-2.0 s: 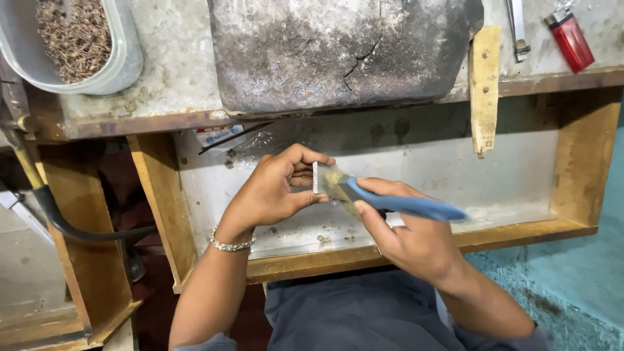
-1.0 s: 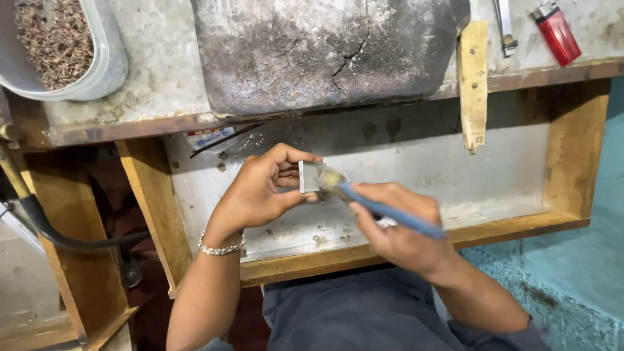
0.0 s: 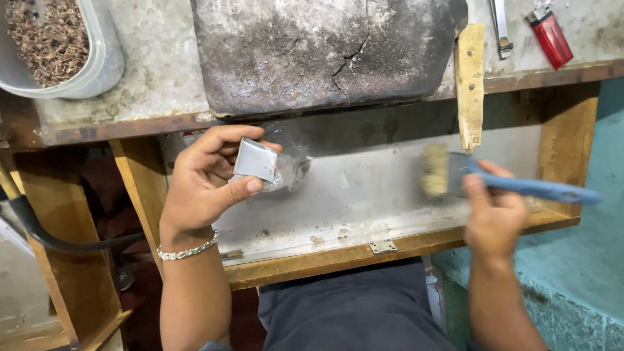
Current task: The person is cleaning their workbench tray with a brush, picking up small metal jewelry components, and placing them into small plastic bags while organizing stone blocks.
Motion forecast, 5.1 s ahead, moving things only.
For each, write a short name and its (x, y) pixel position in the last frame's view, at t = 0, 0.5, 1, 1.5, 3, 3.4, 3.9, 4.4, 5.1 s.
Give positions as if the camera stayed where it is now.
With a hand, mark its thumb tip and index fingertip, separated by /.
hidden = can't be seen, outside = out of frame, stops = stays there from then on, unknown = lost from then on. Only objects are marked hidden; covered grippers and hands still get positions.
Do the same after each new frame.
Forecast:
blue-handled paintbrush: (492, 181) (547, 170) (531, 202) stops
small square metal scoop: (256, 160) (251, 164) (281, 183) (267, 188) (199, 201) stops
small plastic bag of metal bits: (290, 170) (275, 172) (297, 192) (320, 173) (307, 155) (305, 153) (293, 152) stops
left hand: (263, 182)/(261, 136) (254, 185)/(256, 137) (282, 205)/(289, 154) (270, 210)/(272, 172) (213, 217)/(168, 190) (281, 196)/(274, 184) (289, 165)/(268, 151) (280, 150)/(273, 162) (355, 226)/(370, 175)
right hand: (472, 177)/(482, 164) (521, 176)/(589, 191) (310, 199)/(303, 178) (327, 151)/(330, 149) (327, 155)/(333, 126) (322, 165)/(332, 144) (322, 158)/(330, 132) (333, 141)/(322, 152) (362, 149)/(298, 167)

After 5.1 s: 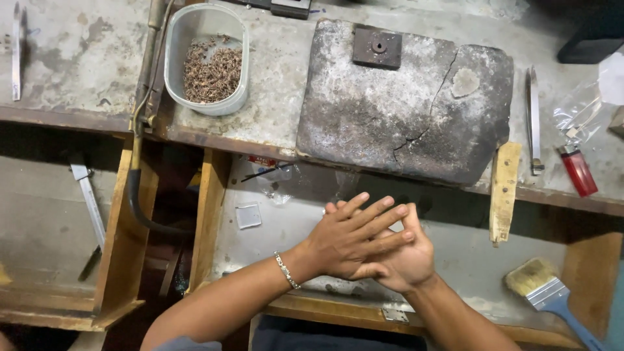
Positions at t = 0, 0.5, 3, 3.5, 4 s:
left hand: (389, 275)/(412, 234) (345, 203)/(316, 212) (283, 187)/(263, 168) (257, 173)/(239, 160) (258, 172)/(243, 162)
right hand: (406, 212)/(348, 212) (398, 206)/(396, 235) (551, 342)/(523, 335) outside unknown

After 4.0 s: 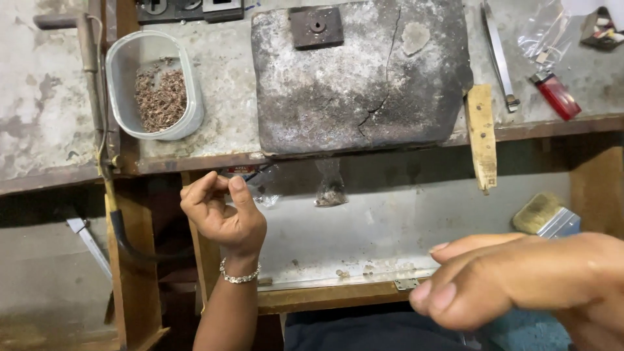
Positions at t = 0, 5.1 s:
left hand: (230, 182)/(213, 177) (245, 177)/(224, 169)

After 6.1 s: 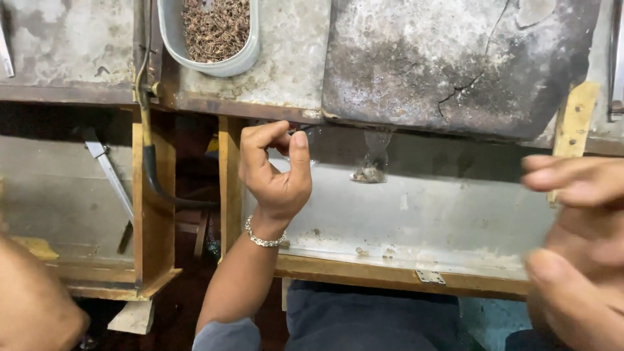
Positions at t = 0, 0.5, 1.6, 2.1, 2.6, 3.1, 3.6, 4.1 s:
left hand: (296, 131)/(285, 123) (332, 132)/(328, 135) (328, 130)/(320, 153) (327, 131)/(320, 154) (327, 130)/(319, 154) (321, 126)/(316, 149) (292, 125)/(292, 124) (347, 201)/(343, 183)

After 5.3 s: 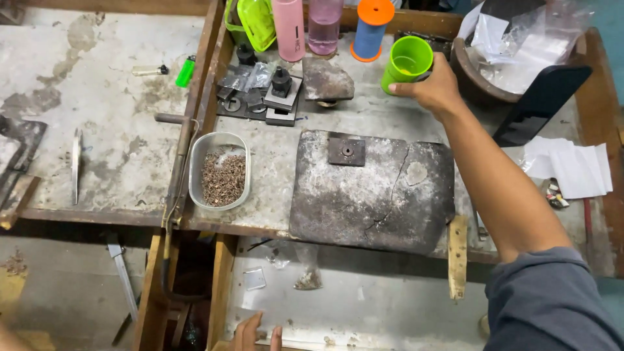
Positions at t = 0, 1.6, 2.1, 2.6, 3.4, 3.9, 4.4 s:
green plastic cup: (407, 65) (478, 317) (450, 314) (463, 285) (480, 246) (439, 76) (420, 68)
right hand: (390, 91)/(420, 62) (564, 320)/(551, 277) outside/(556, 346) unknown

